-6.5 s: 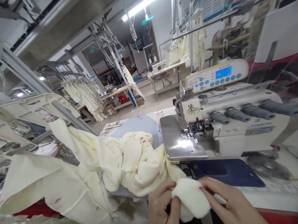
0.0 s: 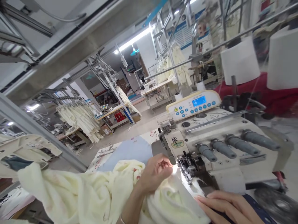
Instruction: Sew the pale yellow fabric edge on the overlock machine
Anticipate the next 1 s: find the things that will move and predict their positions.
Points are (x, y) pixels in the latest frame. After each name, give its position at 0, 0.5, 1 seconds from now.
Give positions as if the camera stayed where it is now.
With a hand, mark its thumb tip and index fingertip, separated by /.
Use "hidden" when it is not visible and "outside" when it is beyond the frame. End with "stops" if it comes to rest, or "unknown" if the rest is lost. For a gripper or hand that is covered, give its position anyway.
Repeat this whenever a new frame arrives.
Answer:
pale yellow fleece garment: (114, 193) (107, 193) (96, 202)
left hand: (173, 166)/(171, 170) (165, 155)/(168, 157) (171, 207)/(169, 203)

